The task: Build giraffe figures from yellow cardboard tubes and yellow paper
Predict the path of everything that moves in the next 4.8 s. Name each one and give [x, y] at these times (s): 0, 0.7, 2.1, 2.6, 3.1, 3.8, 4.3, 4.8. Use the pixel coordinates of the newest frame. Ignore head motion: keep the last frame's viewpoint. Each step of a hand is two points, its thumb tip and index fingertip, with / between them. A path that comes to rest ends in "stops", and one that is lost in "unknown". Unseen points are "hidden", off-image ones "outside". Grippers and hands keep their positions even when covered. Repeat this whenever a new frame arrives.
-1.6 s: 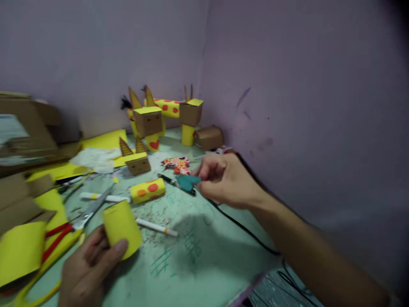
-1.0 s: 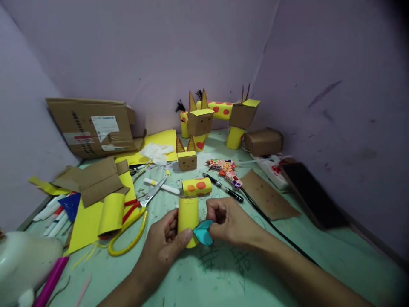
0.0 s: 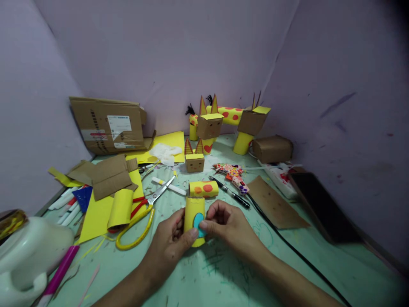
yellow cardboard tube: [194, 221] [192, 226] [206, 224] stops
yellow cardboard tube: [121, 210] [121, 210] [184, 227] [184, 225] [185, 222] [183, 224] stops
teal paper heart: [200, 224] [203, 225] [203, 237] [205, 235] [207, 232] [205, 231] [202, 237] [202, 238]
left hand: [202, 229]/[203, 212] [202, 237]/[200, 219] [188, 241]/[189, 223] [185, 242]/[187, 228] [190, 228]/[191, 224] [189, 238]/[189, 220] [189, 247]/[190, 233] [190, 247]/[190, 232]
right hand: [197, 225]/[208, 220] [199, 230]/[208, 218] [203, 240]/[195, 227] [202, 242]/[193, 227] [201, 230]/[195, 216] [199, 230]/[194, 213] [199, 241]/[191, 212] [199, 242]/[192, 214]

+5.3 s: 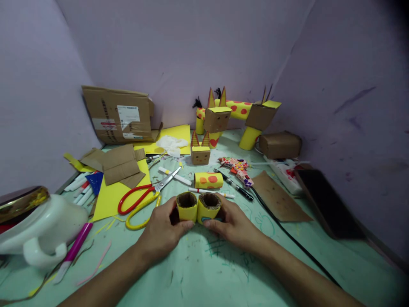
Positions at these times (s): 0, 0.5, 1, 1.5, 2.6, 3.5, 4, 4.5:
yellow cardboard tube: [209, 208] [208, 211] [205, 205] [201, 194] [183, 210] [189, 214] [190, 217] [190, 218]
yellow cardboard tube: [187, 207] [190, 211] [189, 217] [204, 232] [208, 209] [209, 213] stops
teal paper heart: [206, 220] [205, 222] [216, 219] [252, 226] stops
left hand: [193, 223]/[191, 209] [187, 232]/[195, 208] [186, 232]/[189, 224] [203, 253]/[203, 244] [187, 220]/[183, 194] [201, 224]/[196, 206] stops
right hand: [203, 224]/[199, 201] [202, 223]/[199, 204] [219, 228]/[204, 194] [225, 240]/[223, 199] [199, 222]/[199, 200] [203, 217]/[204, 186] [203, 213]/[201, 195] [204, 213]/[201, 200]

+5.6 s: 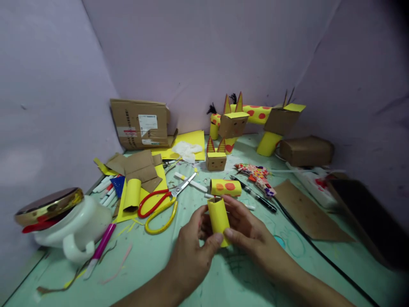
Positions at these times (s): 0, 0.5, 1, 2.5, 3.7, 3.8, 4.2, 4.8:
yellow cardboard tube: [219, 222] [222, 223] [219, 231] [216, 214] [226, 223] [226, 223] [228, 233] [225, 235]
teal paper heart: [279, 242] [279, 242] [279, 242] hidden [232, 219] [232, 220] [231, 231] [226, 233]
left hand: [223, 232]/[214, 206] [227, 230]/[216, 208] [224, 219]/[216, 225] [225, 228]/[216, 212] [232, 237]/[227, 216] [233, 239]/[228, 216] [235, 235]/[233, 228] [230, 231]/[230, 229]
right hand: [228, 229]/[221, 196] [221, 231]/[215, 209] [218, 241]/[211, 216] [242, 209]/[234, 199] [227, 223]/[234, 210] [227, 224]/[234, 202] [228, 235]/[222, 199] [226, 236]/[220, 209]

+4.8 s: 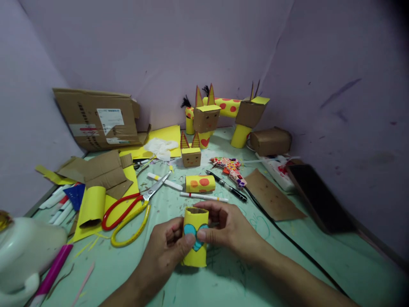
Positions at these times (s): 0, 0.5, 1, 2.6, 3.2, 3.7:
yellow cardboard tube: [195, 237] [196, 239] [192, 240] [144, 198] [136, 200] [168, 205]
teal paper heart: [195, 235] [194, 239] [191, 234] [137, 195] [125, 193] [165, 199]
white marker with red tip: [206, 197] [206, 197] [206, 197] [197, 226] [173, 256] [224, 205]
small white marker cap: [184, 194] [184, 194] [184, 194] [177, 216] hidden hidden
left hand: [198, 233]/[202, 228] [204, 247]/[206, 226] [203, 238]/[200, 232] [150, 195]/[148, 198] [130, 190]/[143, 206] [168, 194]/[171, 206]
right hand: [195, 239]/[192, 209] [193, 244]/[194, 213] [196, 234]/[195, 213] [203, 224]/[208, 240] [180, 266]/[188, 279] [219, 213]/[215, 214]

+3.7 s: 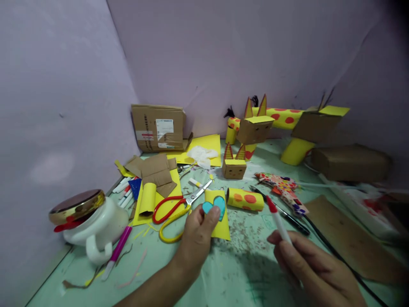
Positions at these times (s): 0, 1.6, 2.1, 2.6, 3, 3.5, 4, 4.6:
yellow cardboard tube: [217, 214] [208, 207] [207, 208] [211, 212] [210, 213] [211, 215] [210, 214] [234, 238]
teal paper heart: [214, 208] [208, 204] [203, 204] [206, 207] [206, 209] [207, 210] [207, 210] [232, 234]
white marker with red tip: [282, 232] [262, 230] stops
magenta marker: [119, 248] hidden [254, 243] [259, 237] [263, 237] [274, 257] [267, 261] [264, 242]
left hand: [219, 204]/[218, 216] [213, 201]/[210, 204] [214, 205]/[211, 211] [220, 209]/[216, 216] [218, 212]/[211, 215] [215, 209]/[212, 218] [214, 209]/[212, 219] [242, 233]/[237, 238]

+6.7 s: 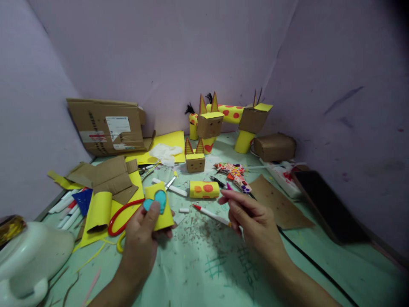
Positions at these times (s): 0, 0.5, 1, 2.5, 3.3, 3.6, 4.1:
yellow cardboard tube: [159, 207] [149, 205] [153, 207] [175, 218] [175, 233] [169, 227] [161, 218]
teal paper heart: [155, 203] [147, 202] [149, 203] [172, 215] hidden hidden [159, 211]
magenta marker: [231, 192] [182, 209] [176, 224] hidden [82, 190] [59, 203] [39, 212]
small white marker cap: [184, 210] [174, 223] [161, 239] hidden hidden hidden hidden
left hand: [162, 201]/[163, 209] [152, 199]/[155, 205] [153, 201]/[157, 210] [169, 214]/[179, 224] [170, 206]/[176, 204] [167, 210]/[173, 208] [157, 203]/[168, 215]
right hand: [227, 199]/[218, 190] [183, 222]/[180, 222] [163, 240]/[153, 237] [176, 277]/[189, 286] [113, 207]/[85, 207] [86, 205]/[71, 198] [106, 178]/[97, 170]

